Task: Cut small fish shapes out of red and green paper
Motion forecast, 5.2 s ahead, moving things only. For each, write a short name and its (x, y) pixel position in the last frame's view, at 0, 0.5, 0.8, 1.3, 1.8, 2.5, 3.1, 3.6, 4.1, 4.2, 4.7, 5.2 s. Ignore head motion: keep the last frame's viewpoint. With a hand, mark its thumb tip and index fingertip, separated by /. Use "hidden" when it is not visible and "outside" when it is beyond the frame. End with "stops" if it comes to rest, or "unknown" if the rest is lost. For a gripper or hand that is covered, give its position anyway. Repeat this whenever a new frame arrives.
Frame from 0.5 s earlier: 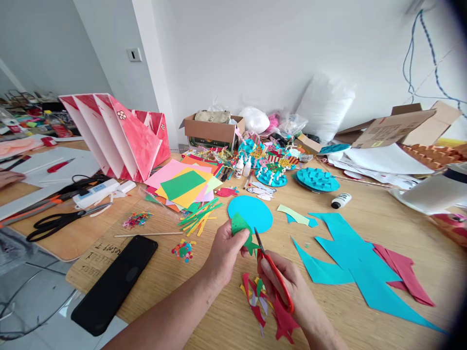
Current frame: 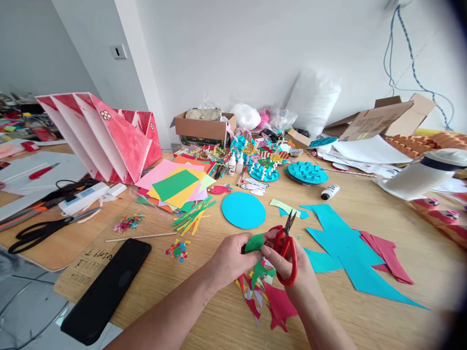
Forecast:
red-handled scissors: (285, 243) (291, 239) (291, 239) (297, 240) (293, 242) (286, 242) (281, 246) (260, 257) (256, 260) stops
green paper fish cutout: (254, 243) (262, 243) (258, 242) (261, 245) (259, 242) (252, 236) (255, 237) (239, 221) stops
left hand: (269, 252)/(265, 255) (263, 243)/(270, 247) (265, 249)/(266, 253) (252, 232)/(264, 243) (267, 251)/(269, 245) (259, 244)/(258, 244) (263, 245)/(258, 245) (245, 226)/(242, 229) stops
right hand: (262, 245)/(267, 240) (268, 242)/(276, 241) (268, 241)/(275, 240) (273, 239)/(279, 238) (268, 242)/(275, 240) (264, 240)/(268, 243) (259, 247)/(267, 246) (249, 250)/(258, 269) (242, 255)/(251, 271) (243, 255)/(251, 270) (245, 253)/(256, 273) (245, 253)/(259, 273)

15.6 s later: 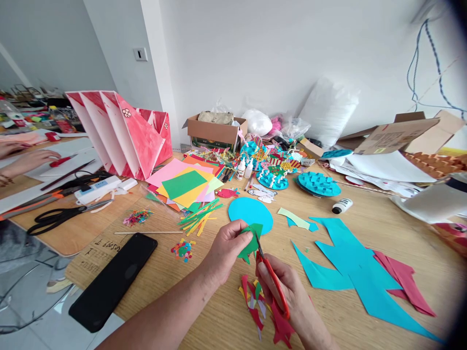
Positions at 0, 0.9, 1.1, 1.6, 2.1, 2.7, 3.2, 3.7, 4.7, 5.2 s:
red-handled scissors: (266, 265) (265, 266) (265, 266) (265, 266) (265, 266) (266, 267) (266, 267) (270, 266) (297, 251) (301, 253)
green paper fish cutout: (251, 240) (250, 240) (250, 240) (250, 241) (250, 243) (251, 244) (252, 247) (251, 253) (263, 254) (262, 247)
left hand: (254, 233)/(248, 242) (254, 233)/(248, 241) (253, 234)/(248, 241) (254, 232)/(247, 241) (254, 234)/(247, 244) (254, 234)/(249, 244) (255, 237)/(251, 246) (258, 238)/(254, 247) (265, 257)/(266, 244) (277, 252)/(270, 257)
right hand: (257, 260)/(266, 283) (256, 262)/(266, 285) (255, 261)/(267, 285) (254, 261)/(262, 285) (254, 259)/(265, 285) (255, 261)/(267, 285) (256, 261)/(265, 285) (261, 259)/(266, 283) (273, 254)/(282, 252) (276, 251)/(284, 251)

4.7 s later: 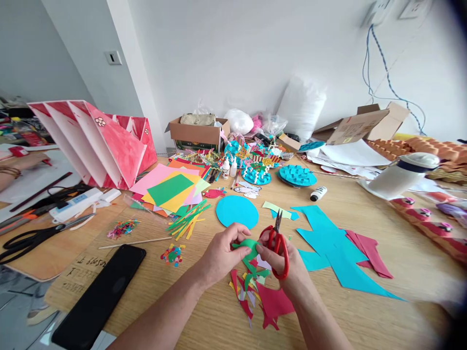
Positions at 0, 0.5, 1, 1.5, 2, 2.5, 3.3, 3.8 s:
red-handled scissors: (276, 240) (279, 241) (282, 242) (255, 258) (257, 255) stops
green paper fish cutout: (247, 248) (245, 241) (244, 240) (229, 222) (233, 223) (236, 223) (236, 223) (233, 223)
left hand: (249, 250)/(249, 238) (258, 244)/(254, 250) (258, 243)/(250, 249) (241, 222)/(240, 227) (245, 223)/(241, 228) stops
right hand: (256, 246)/(264, 243) (257, 243)/(266, 243) (259, 242)/(266, 244) (244, 253)/(253, 275) (248, 250)/(256, 273) stops

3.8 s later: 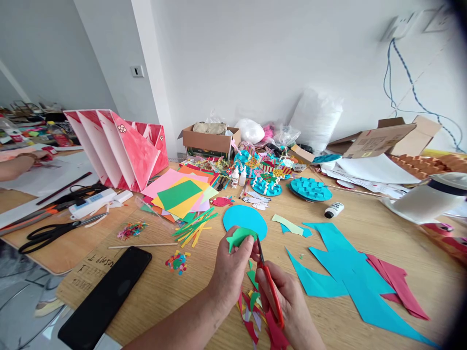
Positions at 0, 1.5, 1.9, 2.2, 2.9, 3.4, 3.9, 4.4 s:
red-handled scissors: (266, 271) (264, 271) (263, 271) (263, 272) (262, 271) (260, 274) (293, 262) (293, 263)
green paper fish cutout: (241, 235) (237, 234) (236, 233) (235, 232) (234, 231) (234, 230) (246, 241) (259, 249)
left hand: (255, 236)/(250, 239) (252, 236)/(250, 240) (250, 236)/(249, 240) (250, 235)/(250, 241) (249, 235)/(250, 241) (248, 235)/(248, 245) (258, 248)/(252, 259) (270, 257)/(267, 265)
right hand: (256, 266)/(266, 292) (253, 268)/(264, 293) (252, 269)/(264, 293) (252, 269)/(263, 294) (252, 270)/(264, 295) (250, 271)/(265, 295) (268, 264)/(273, 262) (269, 264)/(276, 263)

